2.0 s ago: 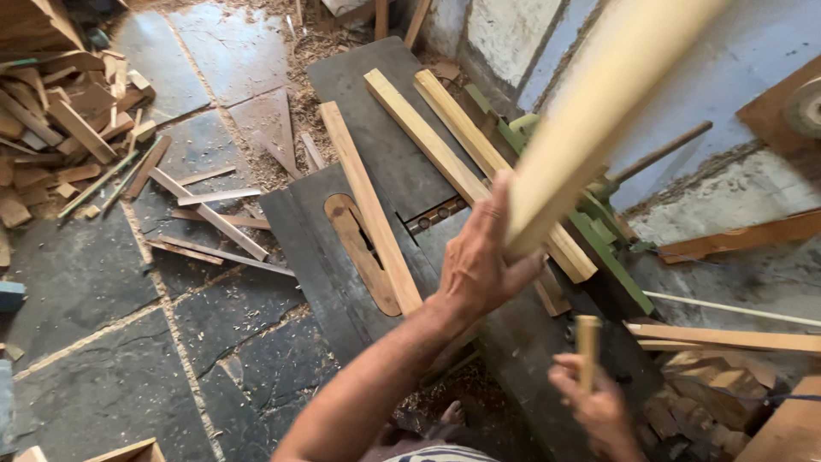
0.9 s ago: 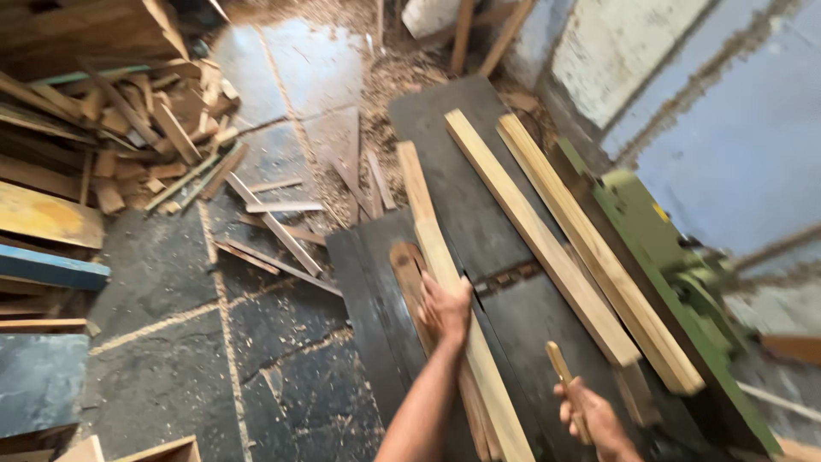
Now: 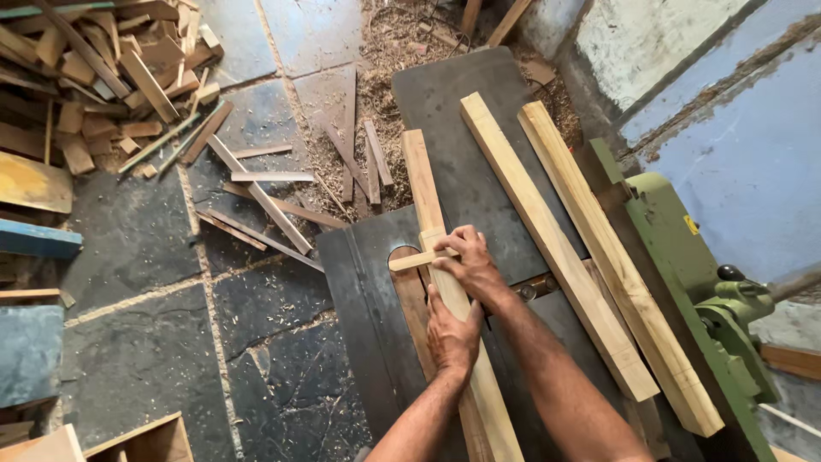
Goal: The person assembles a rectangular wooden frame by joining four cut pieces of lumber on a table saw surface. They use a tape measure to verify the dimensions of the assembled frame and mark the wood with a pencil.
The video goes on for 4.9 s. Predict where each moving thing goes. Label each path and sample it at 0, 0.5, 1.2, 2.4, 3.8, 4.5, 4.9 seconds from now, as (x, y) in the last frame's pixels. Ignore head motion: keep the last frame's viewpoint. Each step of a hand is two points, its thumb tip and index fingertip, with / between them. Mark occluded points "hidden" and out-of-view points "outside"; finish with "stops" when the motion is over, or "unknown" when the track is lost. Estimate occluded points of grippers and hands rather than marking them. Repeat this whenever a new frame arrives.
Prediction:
long pale wooden plank: (472, 353) (471, 341) (467, 334) (461, 339) (576, 353) (540, 267) (528, 282)
small wooden marking gauge: (426, 258) (426, 206) (435, 228) (425, 159) outside outside outside
left hand: (481, 302)/(429, 284) (481, 308)/(428, 279) (469, 282)/(415, 260) (471, 309)/(417, 283) (495, 396)/(495, 371) (530, 395)/(533, 363) (528, 429)/(529, 422)
right hand: (434, 264)/(439, 250) (425, 252)/(437, 235) (413, 246)/(425, 226) (439, 218)/(451, 215) (594, 444)/(619, 399) (565, 349)/(588, 343) (590, 354)/(611, 339)

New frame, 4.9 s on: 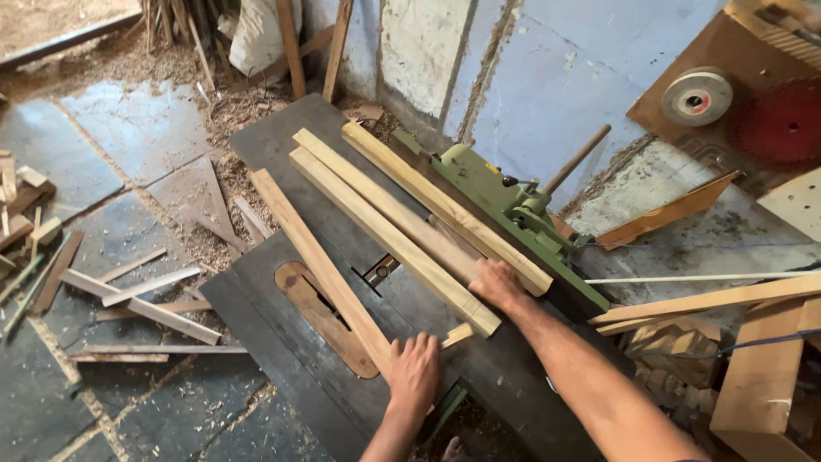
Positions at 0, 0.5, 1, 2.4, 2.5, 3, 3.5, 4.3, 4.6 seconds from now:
long reddish wooden plank: (331, 282) (331, 282) (331, 282) (334, 297) (332, 315) (332, 391) (325, 413) (332, 405) (341, 394)
long yellowish grained plank: (445, 208) (447, 201) (426, 204) (415, 207) stops
small wooden marking gauge: (448, 340) (371, 422) (354, 430) (533, 438) (535, 435) (493, 411) (473, 432) (381, 346) (299, 277)
left hand: (434, 351)/(434, 347) (363, 424)/(355, 419) (349, 436)/(342, 432) (384, 350)/(358, 350) (371, 374)/(354, 371) outside outside (351, 368)/(305, 356) (357, 350)/(313, 331)
right hand: (469, 284)/(478, 266) (522, 279)/(549, 274) (495, 289)/(496, 280) (504, 407)/(497, 402) (503, 411)/(496, 407) (481, 393)/(472, 395) (484, 393)/(467, 391) (435, 365)/(419, 361) (370, 304)/(366, 292)

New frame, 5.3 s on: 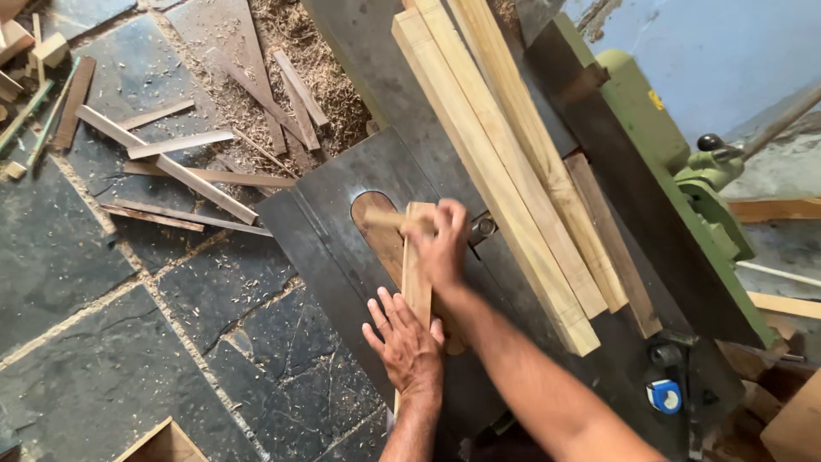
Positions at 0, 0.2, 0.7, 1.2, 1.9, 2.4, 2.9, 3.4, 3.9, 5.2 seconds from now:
long reddish wooden plank: (413, 359) (411, 359) (413, 351) (413, 357) (408, 356) (381, 360) (443, 271) (433, 293) (442, 299) (444, 298)
small wooden marking gauge: (404, 222) (406, 225) (405, 250) (405, 217) (527, 358) (626, 400) (607, 399) (549, 443) (547, 448) (544, 415)
left hand: (437, 323)/(392, 296) (437, 326)/(392, 294) (438, 326)/(395, 291) (437, 323)/(392, 294) (429, 318)/(396, 284) (476, 368)/(498, 341) (498, 362)/(501, 336) (478, 306)/(426, 299) (470, 307)/(432, 296) (473, 307)/(435, 297)
right hand: (404, 231)/(423, 218) (406, 233)/(423, 220) (405, 260)/(423, 244) (404, 228)/(425, 212) (536, 365)/(528, 360) (640, 413)/(630, 402) (620, 406)/(609, 404) (553, 447)/(553, 420) (554, 450)/(555, 426) (536, 427)/(536, 406)

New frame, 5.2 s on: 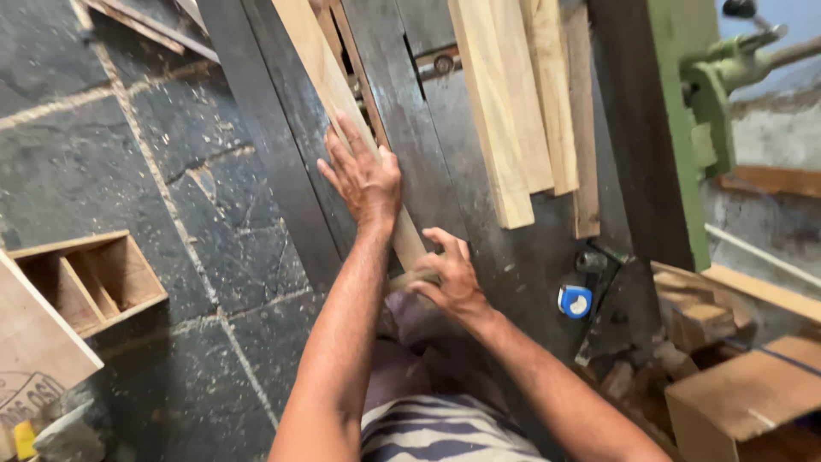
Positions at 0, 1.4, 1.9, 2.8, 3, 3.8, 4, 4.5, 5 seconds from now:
long reddish wooden plank: (349, 123) (332, 62) (336, 67) (343, 93) (354, 104) (330, 120) (277, 123) (287, 46) (330, 54)
small wooden marking gauge: (421, 275) (515, 274) stops
left hand: (384, 149)/(335, 115) (380, 125)/(330, 83) (380, 125)/(330, 83) (376, 129)/(340, 92) (406, 147)/(393, 109) (328, 129)/(359, 110) (298, 164)/(323, 123) (279, 103)/(275, 27) (354, 19)/outside
right hand: (411, 287)/(418, 267) (503, 380)/(504, 367) (498, 376)/(500, 365) (434, 325)/(446, 292) (415, 303)/(446, 264) (416, 305)/(448, 281) (453, 313)/(493, 302) (492, 320)/(507, 316) (479, 334)/(492, 326)

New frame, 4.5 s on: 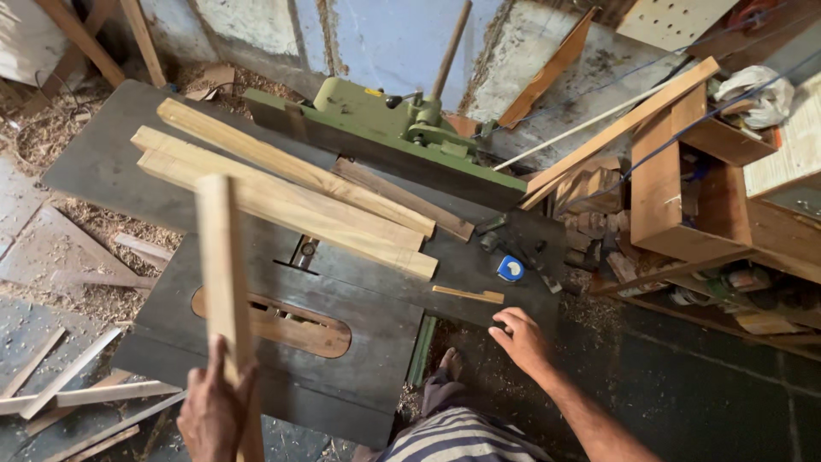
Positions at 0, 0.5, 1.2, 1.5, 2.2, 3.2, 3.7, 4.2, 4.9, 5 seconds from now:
long pale wooden plank: (285, 216) (285, 216) (285, 216) (285, 216) (285, 216) (285, 216) (285, 216) (295, 206) (283, 174) (290, 180)
long reddish wooden plank: (231, 340) (254, 319) (293, 302) (288, 290) (254, 201) (254, 224) (254, 224) (263, 215) (244, 181) (250, 193)
long beige wooden plank: (277, 187) (277, 187) (277, 187) (277, 187) (277, 187) (277, 187) (277, 187) (291, 186) (275, 151) (280, 162)
long yellowish grained plank: (295, 168) (295, 168) (295, 168) (295, 168) (295, 168) (295, 168) (295, 168) (309, 173) (287, 137) (295, 148)
short dark brown plank: (403, 199) (403, 199) (403, 199) (403, 199) (403, 199) (413, 193) (364, 243) (368, 232) (360, 199) (369, 209)
small wooden marking gauge: (470, 294) (470, 294) (470, 294) (470, 294) (470, 281) (449, 279) stops
left hand: (254, 370)/(217, 339) (249, 290)/(211, 289) (328, 310)/(271, 306) (323, 296)/(272, 295) (302, 218)/(275, 215) (411, 434)/(410, 400) (342, 289)/(324, 283) (370, 261)/(320, 250) (338, 252)/(316, 233) (320, 284)/(316, 270)
right hand: (492, 330)/(496, 319) (500, 347)/(500, 334) (427, 409)/(411, 374) (418, 384)/(408, 358) (487, 300)/(490, 280) (477, 225)/(476, 230) (420, 286)/(425, 231) (426, 269)/(426, 230) (420, 241)/(425, 211) (425, 255)/(436, 235)

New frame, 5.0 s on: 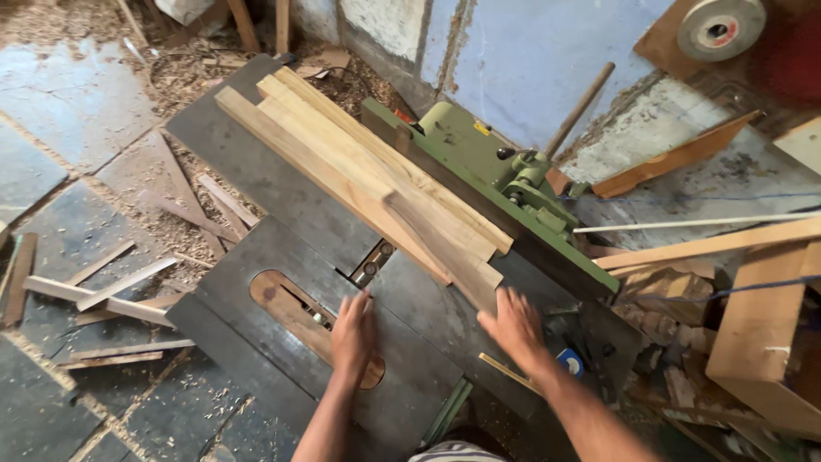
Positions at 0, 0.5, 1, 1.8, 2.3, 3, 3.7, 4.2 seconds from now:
long pale wooden plank: (376, 193) (376, 193) (376, 193) (376, 194) (423, 230) (442, 299) (325, 317) (307, 321)
short dark brown plank: (444, 253) (381, 297) (379, 291) stops
left hand: (367, 309)/(368, 292) (328, 430)/(326, 448) (331, 433)/(327, 422) (318, 455)/(319, 452) (397, 401)/(401, 391) (491, 343)/(473, 327) (350, 388)/(353, 402) outside
right hand: (480, 316)/(498, 299) (418, 359)/(432, 329) (524, 392)/(531, 371) (466, 283)/(487, 259) (530, 301)/(550, 277) (555, 444)/(578, 412) (438, 451)/(455, 421) outside

